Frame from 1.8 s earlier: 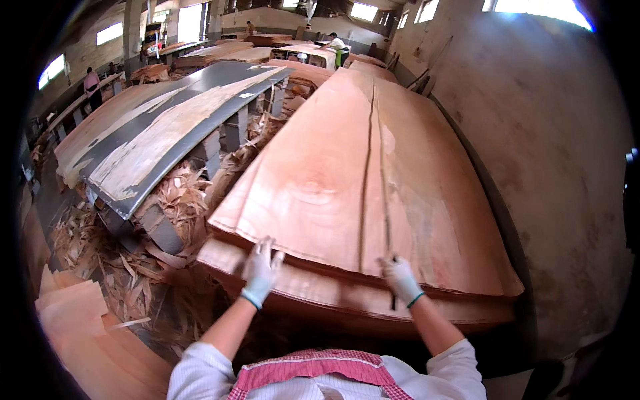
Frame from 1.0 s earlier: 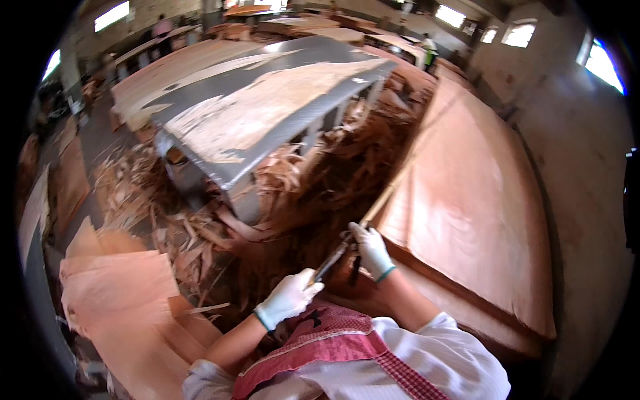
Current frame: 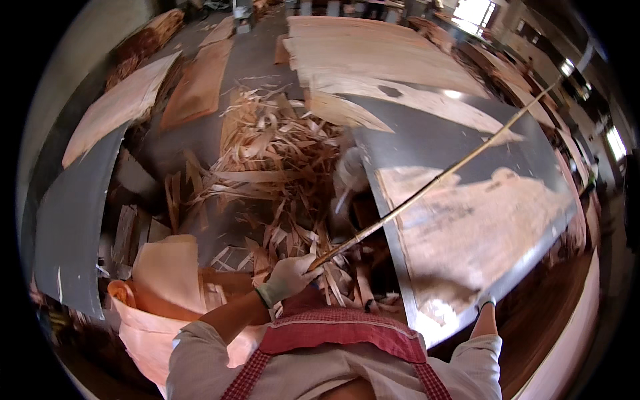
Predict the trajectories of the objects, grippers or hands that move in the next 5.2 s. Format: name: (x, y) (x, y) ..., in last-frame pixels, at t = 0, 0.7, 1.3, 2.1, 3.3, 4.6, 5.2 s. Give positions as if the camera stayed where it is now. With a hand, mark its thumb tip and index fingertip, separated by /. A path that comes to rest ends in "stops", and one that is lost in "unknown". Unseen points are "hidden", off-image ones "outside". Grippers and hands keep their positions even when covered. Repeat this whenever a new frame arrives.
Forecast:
long bamboo stick: (440, 178) (342, 72) (310, 45) (319, 29) (351, 45) (339, 44) (328, 62)
wide ragged veneer offcut: (470, 225) (410, 174) (380, 105) (356, 85) (357, 75) (322, 95) (330, 58)
narrow veneer offcut with a hole: (415, 98) (415, 98) (369, 101) (361, 87) (347, 91) (352, 108) (352, 108)
large pale veneer sheet with a hole: (380, 65) (380, 65) (380, 65) (380, 65) (380, 65) (380, 65) (330, 59)
left hand: (322, 270)/(314, 266) (271, 136)/(269, 140) (252, 82)/(248, 86) (266, 43)/(265, 45) (300, 39)/(298, 39) (310, 47)/(308, 47) (304, 64)/(302, 66)
right hand: (482, 287)/(480, 289) (465, 209)/(464, 213) (367, 110)/(369, 113) (331, 96)/(332, 102) (326, 91)/(325, 94) (289, 113)/(287, 120) (307, 93)/(309, 98)

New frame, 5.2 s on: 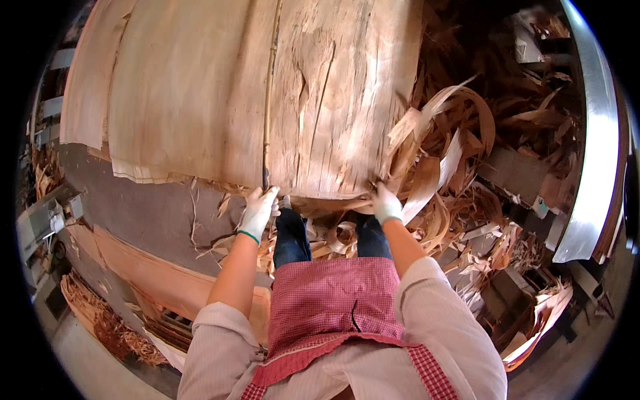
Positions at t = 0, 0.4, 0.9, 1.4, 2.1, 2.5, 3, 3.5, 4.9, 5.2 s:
long bamboo stick: (269, 100) (297, 89) (278, 80) (275, 73) (267, 59) (264, 52) (270, 43) (283, 16) (280, 140) (222, 76)
small dark knife: (373, 186) (415, 213) (414, 193) (354, 189) (413, 176) (406, 112) (456, 93) (395, 107) (192, 77) (208, 124)
large pale veneer sheet with a hole: (260, 90) (267, 99) (265, 88) (262, 81) (263, 65) (268, 68) (280, 56) (268, 20) (204, 29) (199, 36)
left hand: (279, 189)/(278, 192) (304, 180)/(300, 178) (292, 180)/(285, 188) (288, 176)/(284, 186) (277, 178)/(274, 185) (276, 184)/(271, 186) (277, 185)/(272, 188) (283, 178)/(280, 187) (264, 221)/(266, 223) (229, 202)/(228, 197)
right hand: (377, 197)/(379, 191) (411, 215)/(413, 214) (401, 186)/(403, 182) (347, 189)/(342, 189) (402, 172)/(406, 168) (401, 117)/(413, 113) (443, 95)/(435, 95) (388, 102)/(386, 106) (193, 85)/(203, 74) (200, 131)/(208, 115)

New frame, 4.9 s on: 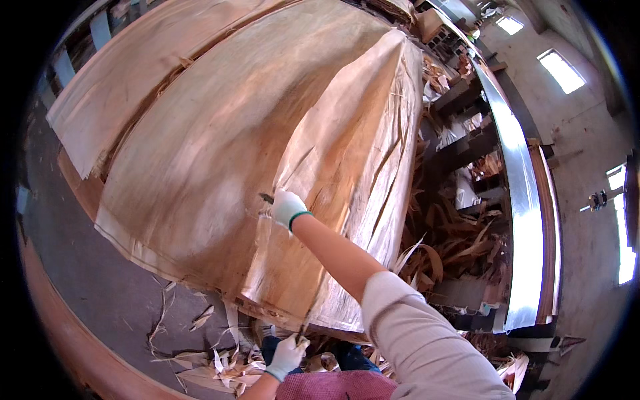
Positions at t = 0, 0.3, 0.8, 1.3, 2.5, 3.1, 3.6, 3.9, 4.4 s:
long bamboo stick: (325, 278) (274, 205) hidden hidden (545, 371) (546, 342) hidden hidden hidden
small dark knife: (267, 198) (322, 258) (278, 281) (473, 315) (566, 335) (559, 313) (542, 303) (538, 306) (532, 312)
large pale veneer sheet with a hole: (270, 150) (261, 154) (219, 175) (303, 152) (556, 317) (556, 279) (540, 275) (533, 273) (542, 260)
left hand: (306, 342)/(303, 345) (257, 323)/(253, 318) (262, 311)/(276, 329) (235, 347)/(235, 333) (502, 331)/(501, 331) (520, 319)/(519, 319) (510, 318)/(509, 318) (509, 321)/(507, 319) (502, 326)/(501, 326)
right hand: (270, 208)/(276, 201) (317, 262)/(318, 250) (266, 282)/(269, 276) (458, 317)/(453, 315) (562, 330)/(560, 327) (556, 313)/(555, 315) (538, 303)/(537, 304) (529, 312)/(528, 312) (531, 313)/(531, 314)

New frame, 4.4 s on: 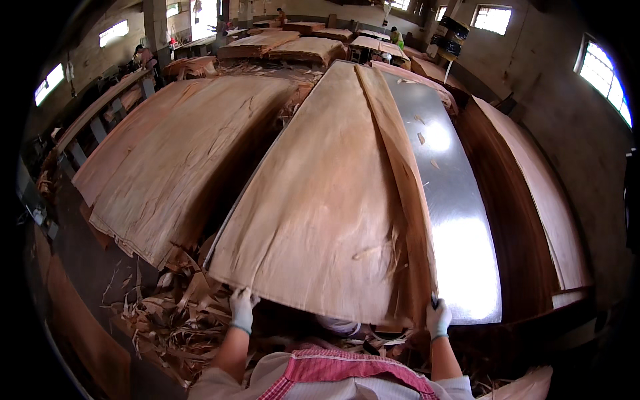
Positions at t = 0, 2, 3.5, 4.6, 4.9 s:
long bamboo stick: hidden (420, 328) (455, 314) (495, 277) (468, 247)
small dark knife: (435, 300) (419, 352) (453, 329) (476, 379) (456, 345)
large pale veneer sheet with a hole: (325, 185) (360, 176) (402, 187) (431, 209) (420, 212)
left hand: (247, 288)/(249, 289) (319, 280)/(308, 266) (317, 278)/(307, 264) (311, 278)/(302, 264) (309, 277)/(300, 263)
right hand: (431, 302)/(435, 305) (416, 354)/(423, 354) (450, 332)/(453, 334) (475, 377)/(478, 376) (452, 342)/(452, 346)

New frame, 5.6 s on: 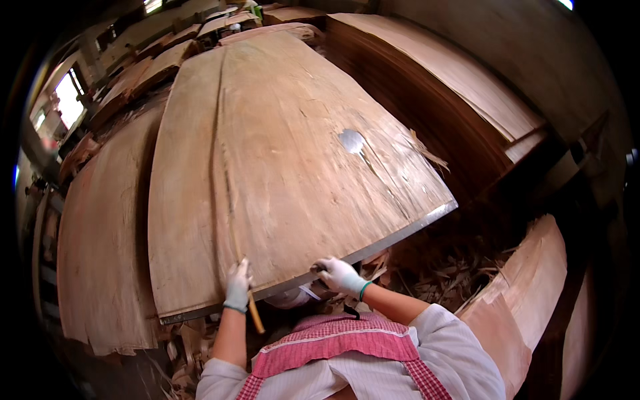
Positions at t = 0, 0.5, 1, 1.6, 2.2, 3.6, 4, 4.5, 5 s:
long bamboo stick: (230, 195) (229, 243) (231, 312) outside outside outside outside outside outside
small dark knife: (318, 268) (335, 260) (333, 233) outside outside outside outside outside hidden
left hand: (246, 260)/(250, 266) (261, 312)/(267, 316) outside outside outside outside outside outside outside
right hand: (317, 275)/(314, 269) (330, 279)/(332, 275) (322, 239)/(324, 242) outside outside outside outside outside unknown

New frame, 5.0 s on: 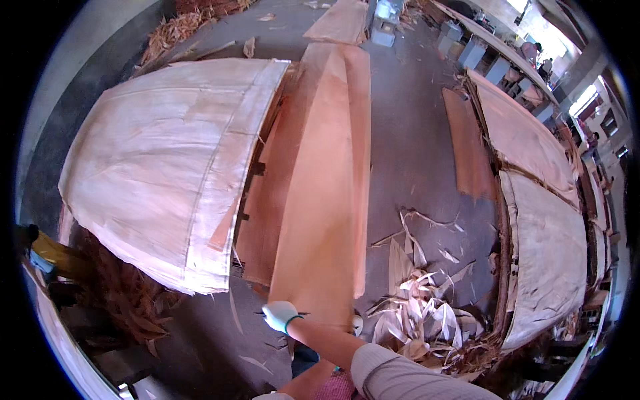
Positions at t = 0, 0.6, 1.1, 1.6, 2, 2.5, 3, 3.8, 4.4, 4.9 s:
long bamboo stick: (340, 267) outside hidden hidden hidden hidden hidden hidden hidden hidden
small dark knife: (264, 313) (409, 303) outside hidden hidden hidden hidden hidden hidden hidden
long reddish veneer strip: (322, 190) (366, 225) (508, 339) hidden outside hidden hidden hidden hidden hidden
left hand: (348, 335)/(352, 338) (416, 351)/(426, 364) outside outside outside unknown
right hand: (266, 317)/(269, 314) (403, 310)/(409, 308) outside unknown

